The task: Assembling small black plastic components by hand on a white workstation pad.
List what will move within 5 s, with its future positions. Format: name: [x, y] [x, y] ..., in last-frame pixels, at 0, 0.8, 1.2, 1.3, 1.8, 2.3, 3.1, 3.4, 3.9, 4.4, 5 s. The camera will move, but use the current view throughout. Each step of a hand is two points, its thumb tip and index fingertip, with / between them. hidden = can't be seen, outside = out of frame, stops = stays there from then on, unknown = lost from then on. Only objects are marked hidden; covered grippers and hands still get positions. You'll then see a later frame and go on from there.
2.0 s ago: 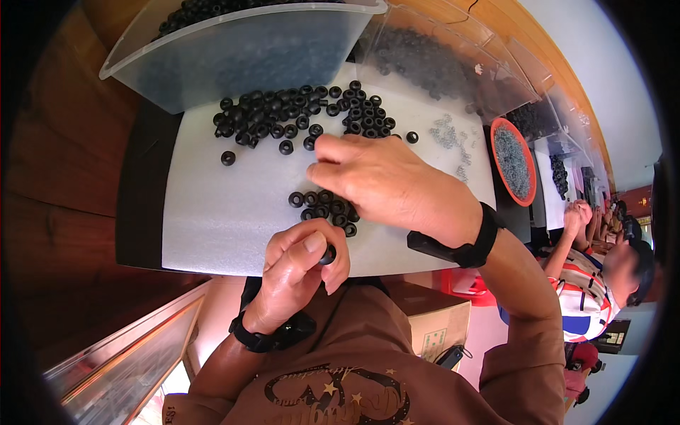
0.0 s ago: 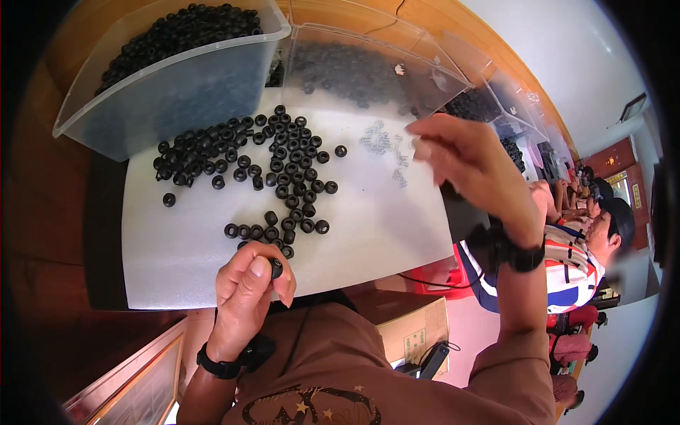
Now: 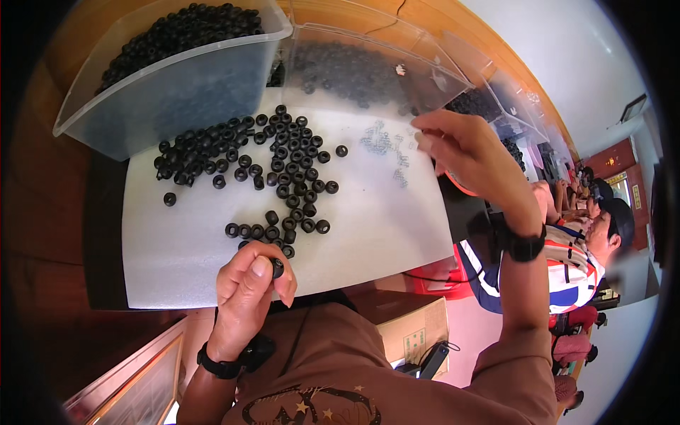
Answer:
small black plastic plunger: hidden hidden hidden hidden hidden hidden [257, 138] [254, 151] [265, 192] [284, 249] [289, 257]
left hand: [256, 255]/[281, 268] [260, 263]/[288, 270] [255, 256]/[284, 266] [259, 260]/[287, 266] [269, 261]/[293, 276] [271, 260]/[294, 277] [268, 263]/[291, 279] [266, 263]/[290, 277] [252, 258]/[283, 270] [241, 254]/[276, 267] [248, 254]/[276, 273]
right hand: [422, 151]/[414, 137] [382, 136]/[369, 126] [326, 169]/[308, 148] [300, 183]/[282, 161] [275, 170]/[262, 159] [273, 131]/[256, 121] [271, 138]/[264, 137] [273, 151]/[267, 149] [297, 217]/[285, 207] [298, 252]/[278, 243] [308, 261]/[288, 251]

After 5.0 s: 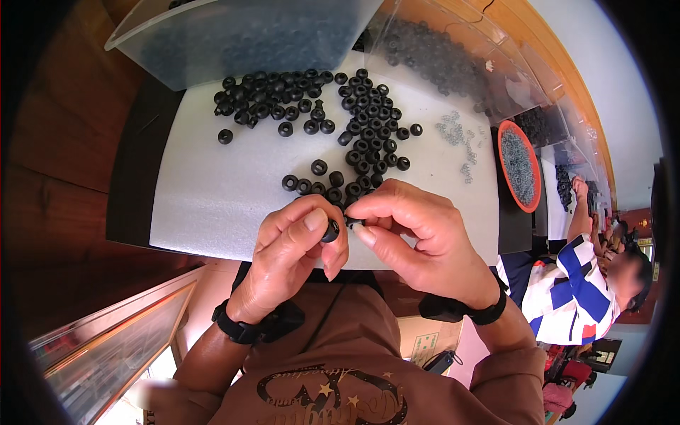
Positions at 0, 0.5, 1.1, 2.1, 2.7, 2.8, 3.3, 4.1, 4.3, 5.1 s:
round black plastic cord-lock shell: [329, 231] [333, 238] [332, 246] [335, 247] [338, 243] [338, 242] [339, 252] [336, 246] [337, 253] [335, 241]
small black plastic plunger: [354, 222] [363, 235] [358, 246] [352, 246] [355, 247] [354, 248] [350, 258] [345, 253] [348, 261] [352, 250]
left hand: [313, 208]/[335, 237] [318, 211]/[343, 245] [317, 212]/[344, 252] [325, 215]/[347, 251] [326, 211]/[349, 250] [325, 209]/[350, 250] [334, 219]/[348, 263] [330, 210]/[344, 261] [335, 214]/[346, 262] [325, 204]/[341, 252]
right hand: [371, 232]/[356, 215] [372, 243]/[367, 221] [364, 263]/[364, 239] [353, 260]/[355, 233] [356, 261]/[362, 234] [355, 261]/[362, 234] [349, 277]/[331, 211] [341, 274]/[334, 203] [347, 279]/[325, 207] [351, 268]/[359, 241]

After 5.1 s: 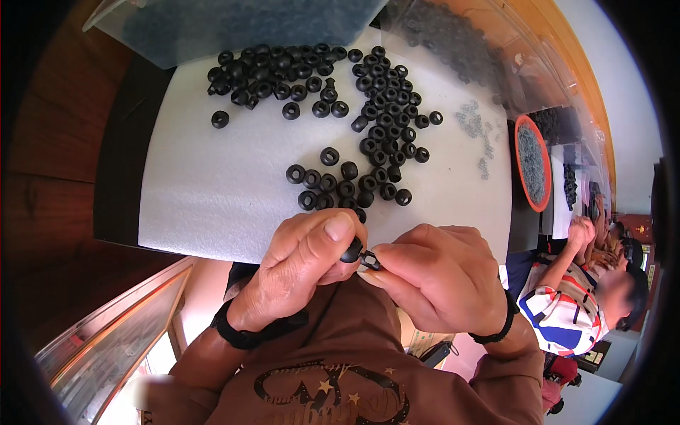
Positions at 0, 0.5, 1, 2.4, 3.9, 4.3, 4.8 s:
small black plastic plunger: [370, 260] [370, 268] [364, 267] [371, 255] [362, 248] [364, 257] [368, 270]
left hand: [342, 210]/[355, 259] [352, 226]/[355, 266] [350, 219]/[361, 267] [345, 213]/[359, 259] [325, 205]/[353, 252] [326, 205]/[352, 259] [343, 227]/[351, 267]
right hand: [366, 278]/[379, 253] [367, 284]/[377, 259] [358, 284]/[347, 224] [387, 271]/[385, 248] [363, 260]/[363, 240] [362, 271]/[367, 247] [367, 281]/[380, 265]

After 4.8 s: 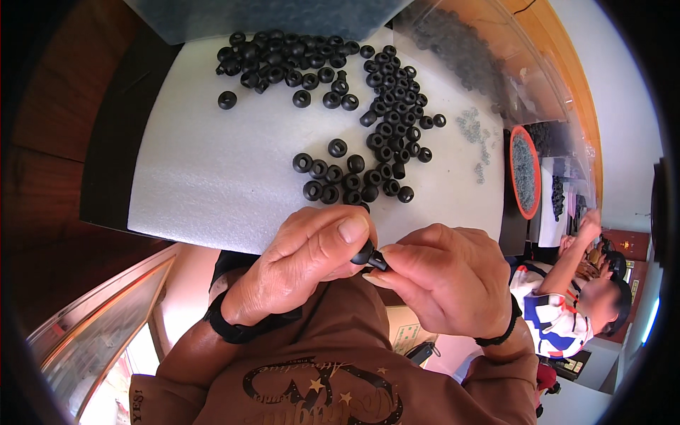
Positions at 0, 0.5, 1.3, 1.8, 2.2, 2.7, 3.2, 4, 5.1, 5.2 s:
round black plastic cord-lock shell: [361, 253] [361, 256] [362, 253] [364, 256] [361, 242] [411, 244] hidden hidden hidden hidden
round black plastic cord-lock shell: [350, 102] [350, 102] [350, 102] [350, 102] [350, 102] [350, 102] [350, 102] [350, 102] [349, 114] [355, 115]
left hand: [358, 214]/[357, 259] [363, 220]/[351, 264] [369, 213]/[367, 268] [369, 208]/[378, 262] [359, 198]/[358, 263] [335, 193]/[345, 263] [360, 211]/[340, 265] [380, 247]/[352, 270] [384, 238]/[351, 270] [383, 233]/[354, 266]
right hand: [375, 273]/[394, 255] [372, 289]/[386, 261] [364, 278]/[364, 223] [350, 273]/[351, 218] [351, 269]/[336, 208] [395, 265]/[402, 220] [560, 63]/[552, 51] [385, 121]/[376, 94] [361, 122]/[360, 107] [365, 128]/[365, 111]

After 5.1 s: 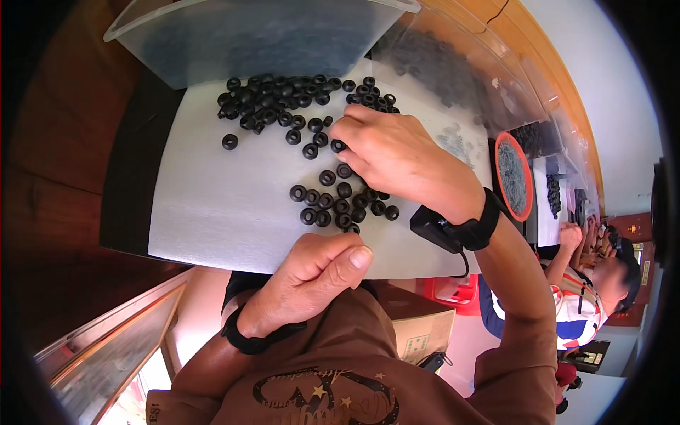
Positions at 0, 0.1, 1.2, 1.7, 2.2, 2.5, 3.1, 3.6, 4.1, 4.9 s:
round black plastic cord-lock shell: [338, 146] [343, 147] [360, 244] [361, 248] [361, 249] [360, 250] [363, 251] [359, 246] [356, 241] [341, 234]
small silver coil spring: hidden hidden hidden hidden hidden hidden [457, 161] [444, 168] [361, 234] hidden
left hand: [369, 252]/[346, 282] [368, 248]/[348, 278] [354, 233]/[364, 248] [355, 239]/[365, 251] [355, 239]/[365, 250] [355, 239]/[362, 252] [356, 240]/[365, 253] [350, 237]/[366, 247] [341, 226]/[368, 233] [325, 213]/[357, 223]
right hand: [349, 153]/[346, 139] [352, 158]/[351, 143] [470, 155]/[465, 145] [455, 160]/[451, 144] [461, 161]/[454, 151] [469, 162]/[464, 152] [463, 163]/[461, 154] [451, 173]/[452, 168] [375, 239]/[371, 240] [385, 268]/[349, 219]

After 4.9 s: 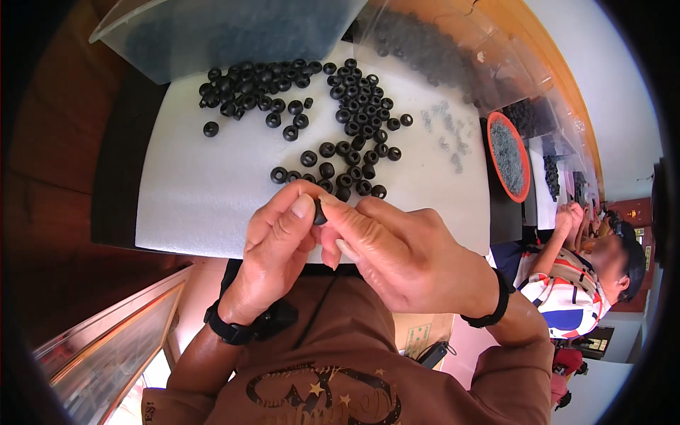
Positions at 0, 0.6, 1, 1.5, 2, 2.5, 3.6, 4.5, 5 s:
round black plastic cord-lock shell: [319, 212] [331, 223] [334, 223] [330, 220] [332, 220] [337, 230] [340, 237] [338, 245] [328, 231]
small black plastic plunger: [308, 103] [308, 103] [309, 105] [344, 145] [361, 218] [361, 229] [350, 248] hidden hidden
left hand: [298, 190]/[335, 201] [316, 208]/[339, 226] [320, 208]/[342, 230] [313, 206]/[341, 222] [313, 202]/[343, 222] [323, 205]/[344, 233] [327, 207]/[341, 247] [332, 210]/[342, 256] [304, 202]/[326, 249]
right hand: [368, 248]/[319, 192] [358, 95]/[344, 80] [320, 109]/[317, 102] [347, 154]/[331, 135] [366, 228]/[352, 197] [363, 248]/[361, 217] [358, 264]/[360, 239] [339, 263]/[324, 218] [328, 254]/[321, 211]

